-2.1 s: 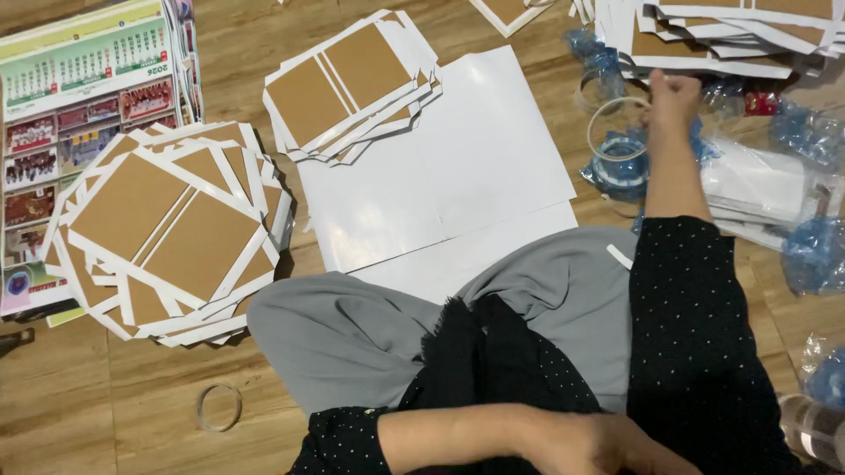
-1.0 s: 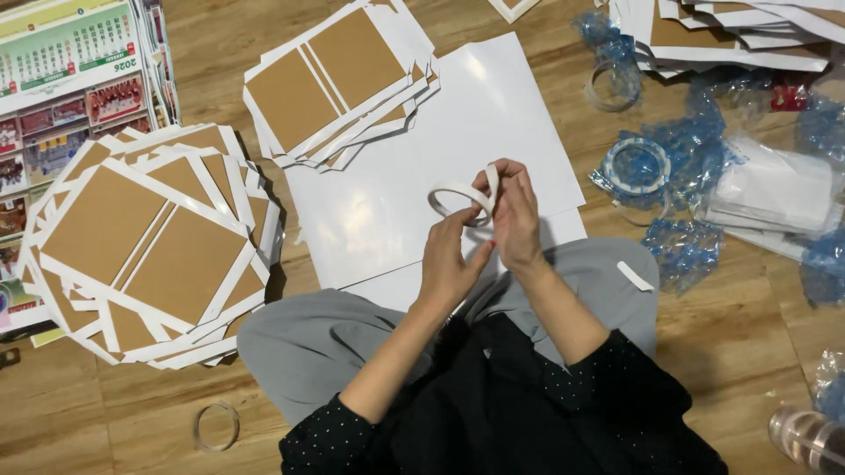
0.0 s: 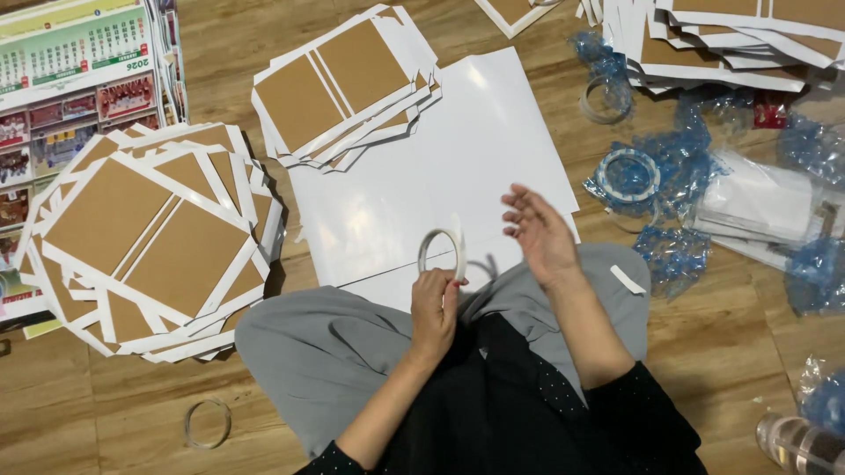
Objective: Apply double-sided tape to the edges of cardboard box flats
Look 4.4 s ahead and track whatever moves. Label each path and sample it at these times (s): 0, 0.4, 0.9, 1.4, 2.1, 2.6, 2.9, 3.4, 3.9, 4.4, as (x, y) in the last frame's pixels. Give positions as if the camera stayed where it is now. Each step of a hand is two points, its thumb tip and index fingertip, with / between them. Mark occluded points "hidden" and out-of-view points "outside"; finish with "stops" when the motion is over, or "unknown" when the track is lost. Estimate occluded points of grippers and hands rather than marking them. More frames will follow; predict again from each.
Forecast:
thin white double-sided tape roll: (442, 257) (460, 228) (460, 211) (497, 214) (497, 218) (514, 214) (504, 236) (439, 261) (429, 268) (432, 272)
brown cardboard flat with white edges: (331, 84) (331, 84) (331, 84) (331, 78) (331, 77) (400, 137) (426, 175) (426, 184) stops
left hand: (453, 281)/(464, 286) (444, 244)/(454, 234) (436, 205)/(434, 210) (346, 135)/(331, 110) (346, 136)/(340, 114) (419, 186)/(422, 181) (453, 225)/(452, 216) (383, 250)/(382, 242) (386, 256)/(383, 244) (388, 255)/(383, 245)
right hand: (535, 198)/(515, 187) (467, 214)/(461, 205) (450, 201)/(448, 198) (488, 185)/(491, 177) (479, 192)/(479, 191) (500, 195)/(498, 193) (483, 221)/(483, 217) (407, 248)/(413, 245) (400, 252)/(402, 251) (403, 250)/(405, 252)

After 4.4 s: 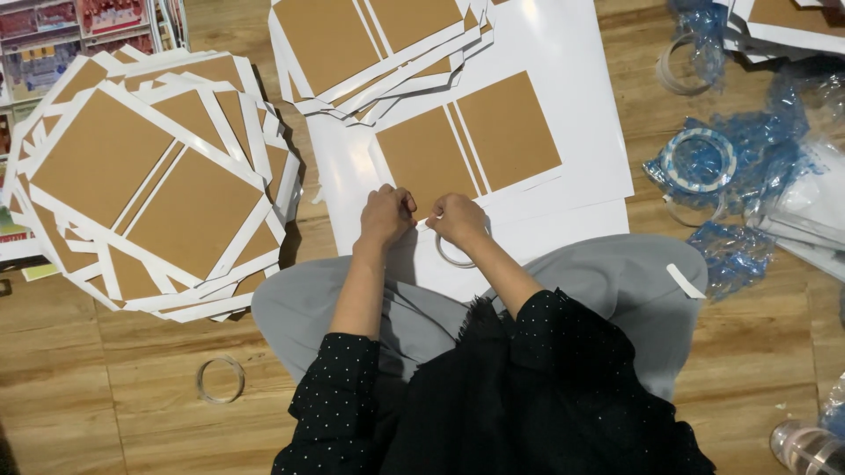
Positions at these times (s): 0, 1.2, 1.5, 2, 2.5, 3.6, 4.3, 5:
thin white double-sided tape roll: (461, 245) (497, 220) (575, 193) (596, 189) (594, 189) (586, 182) (587, 188) (582, 195)
left hand: (415, 223)/(410, 211) (409, 221)/(406, 198) (409, 221)/(406, 195) (412, 225)/(404, 193) (414, 225)/(404, 193) (452, 191)/(450, 184) (460, 257)/(429, 235) (526, 195)/(545, 172)
right hand: (431, 219)/(433, 220) (459, 205)/(472, 198) (534, 183)/(544, 175) (560, 175)/(566, 168) (566, 167)/(568, 168) (570, 163)/(569, 163) (570, 158)/(570, 161) (563, 161)/(564, 164)

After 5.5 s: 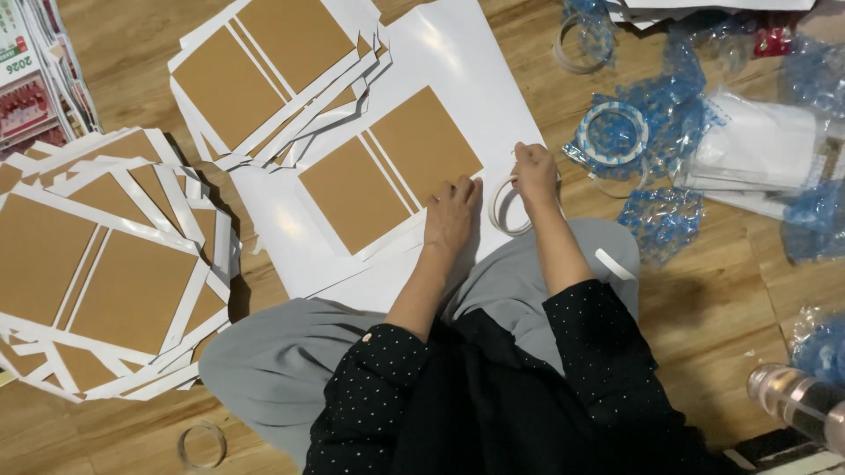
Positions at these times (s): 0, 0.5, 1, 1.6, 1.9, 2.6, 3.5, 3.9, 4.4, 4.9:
thin white double-sided tape roll: (514, 208) (502, 228) (502, 228) (486, 236) (469, 241) (485, 393) (451, 273) (479, 207) (481, 226) (449, 240)
brown cardboard flat with white edges: (389, 173) (392, 179) (391, 175) (382, 123) (387, 133) (387, 133) (387, 133) (387, 133) (380, 139) (382, 140)
left hand: (462, 209)/(477, 184) (348, 251)/(325, 253) (346, 235)/(332, 244) (298, 114)/(226, 73) (441, 212)/(427, 189) (495, 374)/(491, 378) (428, 255)/(425, 259) (395, 245)/(356, 225) (394, 237)/(387, 209) (392, 235)/(385, 212)
right hand: (518, 146)/(514, 157) (475, 169)/(495, 184) (471, 193)/(490, 189) (452, 215)/(468, 204) (469, 180)/(459, 176) (524, 265)/(450, 228) (429, 260)/(431, 250) (463, 180)/(464, 176) (457, 205)/(460, 202) (413, 223)/(417, 224)

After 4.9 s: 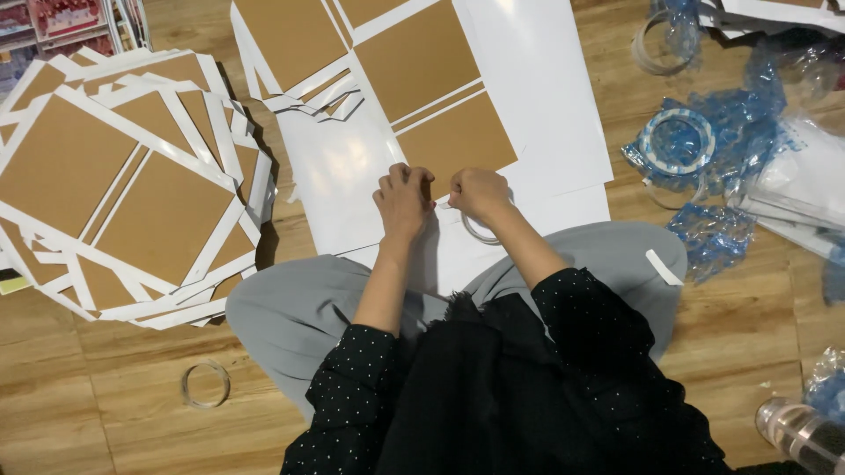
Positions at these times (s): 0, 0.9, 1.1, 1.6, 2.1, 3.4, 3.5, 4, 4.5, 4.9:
thin white double-sided tape roll: (486, 222) (487, 217) (487, 216) (486, 217) (505, 206) (548, 190) (548, 191) (561, 180) (559, 183) (555, 188)
left hand: (430, 207)/(427, 181) (430, 205)/(428, 180) (431, 204)/(428, 179) (441, 207)/(429, 179) (425, 205)/(424, 177) (425, 206)/(425, 176) (425, 206)/(425, 176) (438, 207)/(424, 176) (429, 208)/(424, 175) (444, 188)/(447, 167)
right hand: (453, 198)/(456, 200) (456, 197)/(457, 198) (456, 198)/(455, 199) (455, 196)/(456, 199) (455, 194)/(461, 194) (524, 169)/(524, 166) (524, 169)/(523, 165) (532, 156)/(532, 160) (533, 158)/(531, 159) (523, 164)/(520, 163)

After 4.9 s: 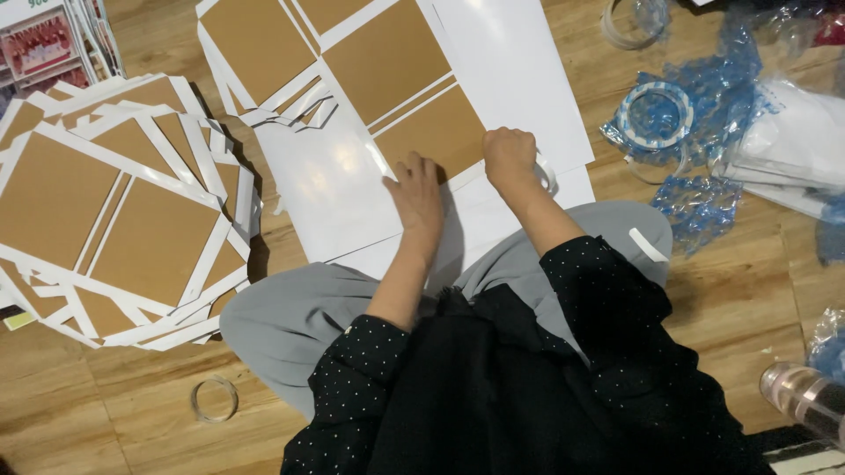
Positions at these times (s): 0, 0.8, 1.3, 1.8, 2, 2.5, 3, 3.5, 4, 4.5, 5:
thin white double-sided tape roll: (535, 175) (547, 181) (532, 180) (512, 195) (506, 202) (509, 206) (512, 193) (514, 236) (488, 244) (480, 350) (456, 263)
brown cardboard flat with white edges: (412, 106) (410, 105) (410, 105) (409, 107) (409, 107) (411, 105) (409, 108) (427, 111) (427, 139) stops
left hand: (424, 186)/(425, 165) (465, 202)/(484, 170) (465, 201)/(485, 168) (473, 200)/(484, 167) (469, 197)/(481, 166) (465, 210)/(465, 173) (364, 124)/(344, 122) (376, 83)/(401, 28) (471, 225)/(478, 221) (490, 292)/(494, 317) (400, 224)/(427, 224)
right hand: (502, 155)/(498, 154) (495, 160)/(497, 121) (502, 156)/(504, 156) (496, 164)/(500, 164) (493, 161)/(500, 163) (502, 141)/(513, 140) (477, 140)/(497, 136) (480, 179)/(480, 184) (517, 189)/(488, 181) (543, 220)/(470, 204) (446, 228)/(443, 221)

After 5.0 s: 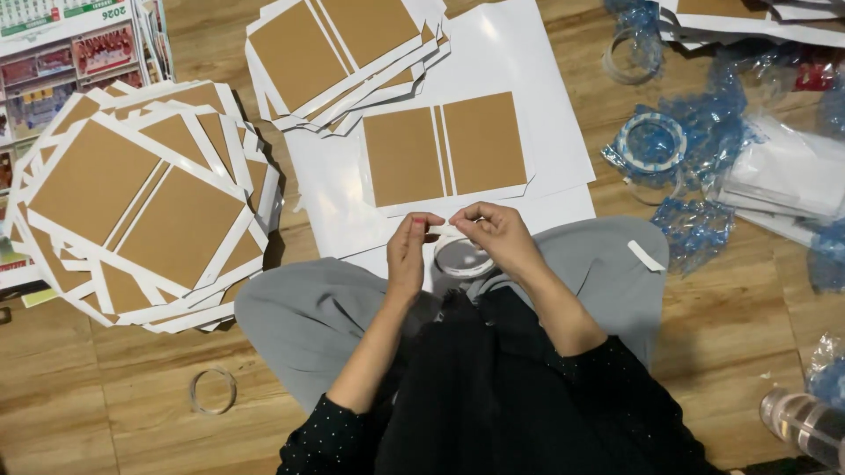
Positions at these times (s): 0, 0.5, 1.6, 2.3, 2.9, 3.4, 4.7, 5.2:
thin white double-sided tape roll: (465, 257) (457, 244) (509, 225) (472, 255) (474, 244) (446, 228) (431, 236) (435, 234)
left hand: (417, 217)/(440, 220) (416, 228)/(413, 213) (406, 222)/(389, 205) (440, 244)/(439, 238) (431, 231)/(429, 224) (387, 212)/(389, 204) (395, 214)/(389, 206) (397, 213)/(389, 205)
right hand: (458, 225)/(455, 220) (429, 232)/(433, 225) (509, 175)/(523, 168) (451, 228)/(449, 221) (453, 221)/(454, 217) (416, 208)/(420, 206) stops

